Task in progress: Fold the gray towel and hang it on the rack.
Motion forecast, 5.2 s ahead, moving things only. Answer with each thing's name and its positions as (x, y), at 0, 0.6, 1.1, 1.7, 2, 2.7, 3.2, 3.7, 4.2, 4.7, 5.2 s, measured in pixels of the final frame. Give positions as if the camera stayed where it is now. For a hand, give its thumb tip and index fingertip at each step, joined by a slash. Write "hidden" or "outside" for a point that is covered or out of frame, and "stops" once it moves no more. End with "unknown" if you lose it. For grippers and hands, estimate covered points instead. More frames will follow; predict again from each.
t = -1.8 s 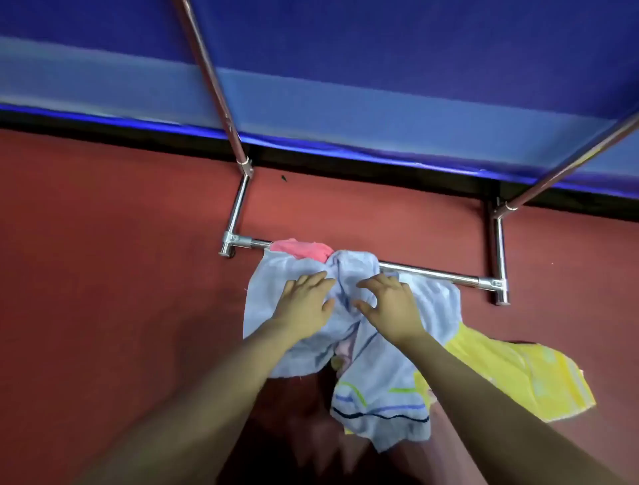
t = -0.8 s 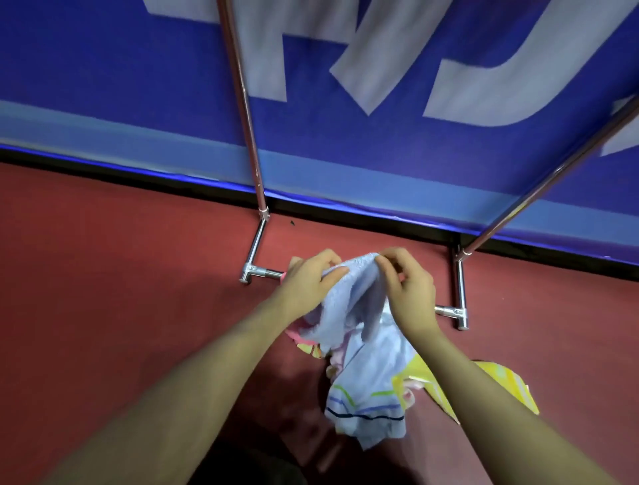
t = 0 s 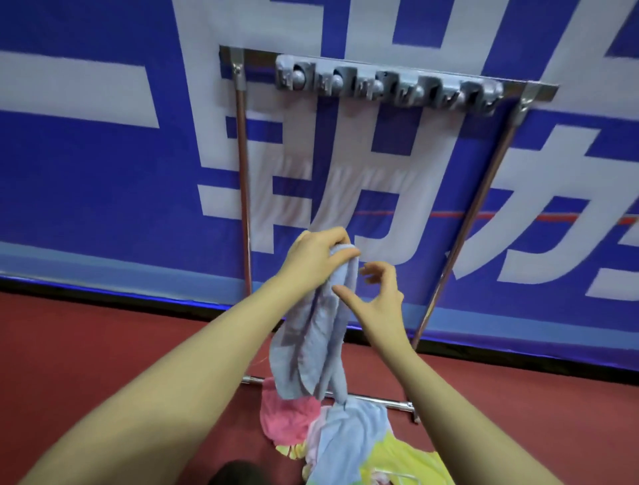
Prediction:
plain gray-blue towel: (315, 330) (341, 342) (377, 323) (339, 302) (348, 319) (359, 318) (334, 327) (382, 337) (361, 321) (343, 333) (385, 328)
left hand: (358, 247)/(346, 253) (346, 224)/(334, 229) (356, 210)/(354, 222) (368, 153)/(345, 178) (364, 212)/(340, 209) (348, 158)/(346, 178) (365, 235)/(357, 202) (397, 211)/(395, 215) (377, 167)/(375, 177) (382, 173)/(384, 180) (412, 155)/(404, 178)
right hand: (332, 286)/(360, 270) (362, 237)/(356, 237) (391, 218)/(383, 217) (385, 213)/(386, 217) (390, 203)/(384, 209) (383, 251)/(392, 233) (399, 209)/(399, 219) (409, 197)/(406, 193) (406, 226)/(405, 227) (402, 173)/(401, 175) (406, 199)/(420, 192)

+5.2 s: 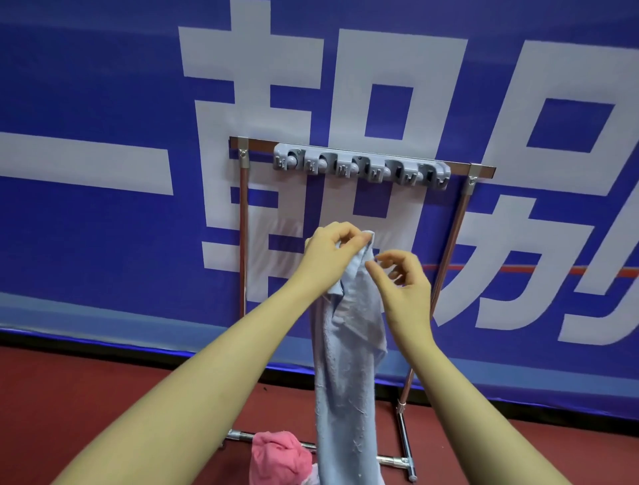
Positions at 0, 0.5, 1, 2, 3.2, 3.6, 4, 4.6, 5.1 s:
plain gray-blue towel: (349, 360) (307, 353) (315, 368) (340, 380) (340, 380) (340, 392) (335, 397) (349, 381) (339, 378)
left hand: (370, 232)/(365, 248) (338, 243)/(330, 260) (326, 250)/(315, 267) (318, 282)/(310, 296) (308, 286)/(299, 295) (304, 283)/(307, 284) (319, 283)/(323, 282) (364, 278)/(363, 278) (369, 264)/(362, 267)
right hand: (368, 263)/(377, 258) (370, 281)/(364, 287) (363, 294)/(360, 305) (403, 274)/(392, 279) (397, 274)/(390, 276) (402, 298)/(388, 285) (384, 294)/(381, 293) (375, 272)/(375, 271) (376, 271)/(370, 263)

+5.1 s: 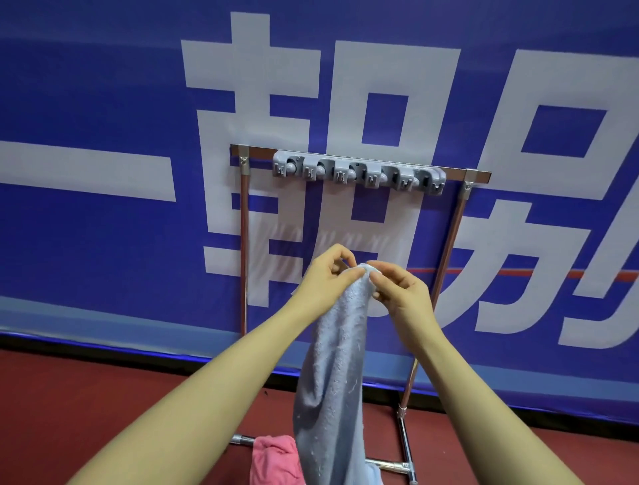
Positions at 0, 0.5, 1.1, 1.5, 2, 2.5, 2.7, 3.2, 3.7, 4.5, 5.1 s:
plain gray-blue towel: (333, 378) (326, 376) (335, 374) (330, 373) (360, 376) (358, 375) (346, 374) (346, 374) (343, 376) (352, 376) (356, 375)
left hand: (363, 267)/(356, 270) (349, 278)/(346, 276) (356, 257)/(349, 268) (353, 278)/(348, 269) (342, 293)/(340, 294) (329, 275)/(316, 278) (328, 266)/(317, 266) (325, 272)/(321, 272) (318, 263)/(315, 267) (325, 293)/(343, 275) (371, 269)/(371, 267)
right hand: (369, 274)/(364, 266) (371, 266)/(366, 264) (364, 260)/(372, 260) (376, 252)/(373, 250) (393, 255)/(389, 252) (400, 259)/(399, 259) (402, 260)/(400, 260) (398, 258)/(397, 259) (401, 263)/(398, 263) (395, 270)/(392, 271) (373, 263)/(369, 262)

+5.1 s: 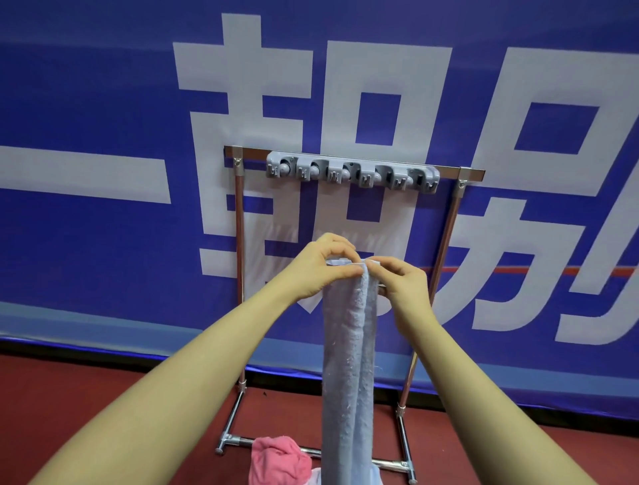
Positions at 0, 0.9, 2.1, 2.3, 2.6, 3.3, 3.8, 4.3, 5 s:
plain gray-blue towel: (348, 375) (326, 375) (344, 349) (341, 345) (331, 350) (325, 334) (344, 354) (353, 341) (324, 326)
left hand: (363, 269)/(362, 267) (355, 264)/(342, 255) (345, 278)/(343, 274) (333, 275)/(337, 274) (336, 245)/(341, 243) (313, 228)/(315, 234) (320, 263)/(331, 286) (349, 260)/(349, 257) (316, 232)/(314, 231)
right hand: (365, 263)/(361, 262) (359, 269)/(360, 266) (383, 222)/(382, 217) (384, 220)/(384, 215) (385, 240)/(384, 237) (340, 289)/(342, 278) (361, 261)/(372, 259) (391, 253)/(391, 254) (343, 276)/(341, 279)

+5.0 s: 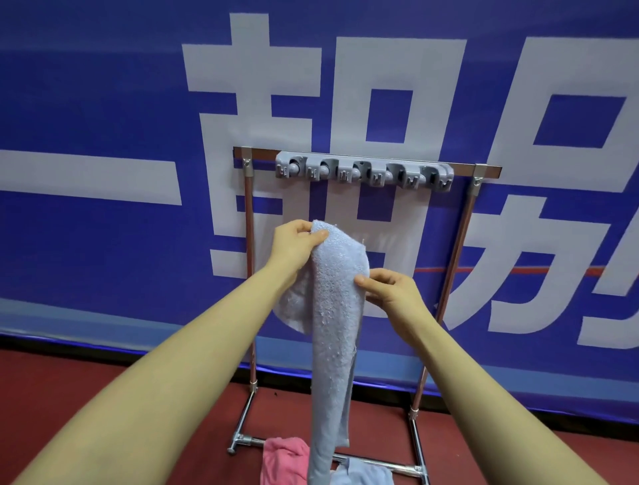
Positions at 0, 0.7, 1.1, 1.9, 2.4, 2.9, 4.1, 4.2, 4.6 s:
plain gray-blue towel: (334, 330) (365, 346) (368, 341) (358, 332) (359, 334) (353, 335) (346, 330) stops
left hand: (326, 234)/(324, 232) (356, 277)/(362, 292) (359, 259)/(360, 262) (352, 250)/(347, 239) (356, 257)/(347, 239) (353, 254)/(355, 242) (347, 252)/(340, 235) (347, 255)/(339, 236) (343, 252)/(333, 231)
right hand: (354, 278)/(353, 281) (381, 252)/(381, 254) (399, 249)/(396, 242) (372, 268)/(388, 231) (382, 257)/(394, 239) (380, 263)/(389, 246) (377, 264)/(377, 244) (378, 264)/(375, 246) (375, 258)/(368, 258)

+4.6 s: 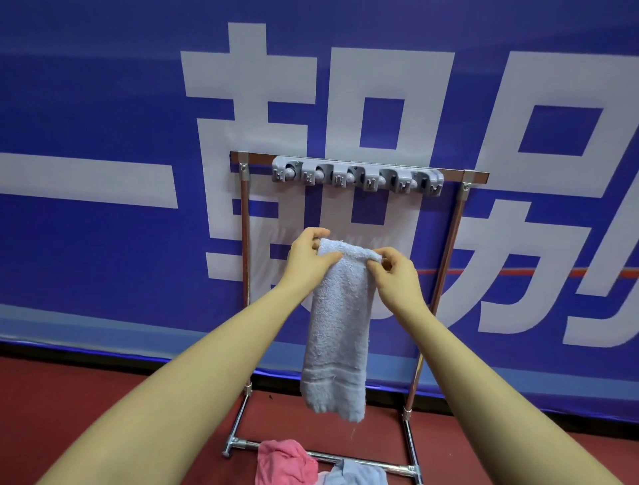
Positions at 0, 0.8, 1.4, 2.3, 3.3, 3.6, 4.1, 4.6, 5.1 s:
plain gray-blue towel: (339, 328) (303, 319) (299, 305) (267, 220) (272, 227) (271, 227) (269, 239) (273, 218) (276, 231)
left hand: (339, 254)/(329, 233) (315, 251)/(313, 228) (297, 246)/(296, 251) (267, 164)/(270, 167) (264, 175)/(265, 178) (269, 189)/(272, 183) (266, 178)/(270, 175) (267, 205)/(271, 185) (266, 263)/(266, 246)
right hand: (369, 260)/(363, 259) (326, 252)/(316, 262) (315, 231)/(314, 238) (282, 166)/(281, 165) (285, 185)/(283, 182) (273, 194)/(273, 189) (281, 177)/(276, 176) (278, 196)/(276, 185) (288, 258)/(285, 250)

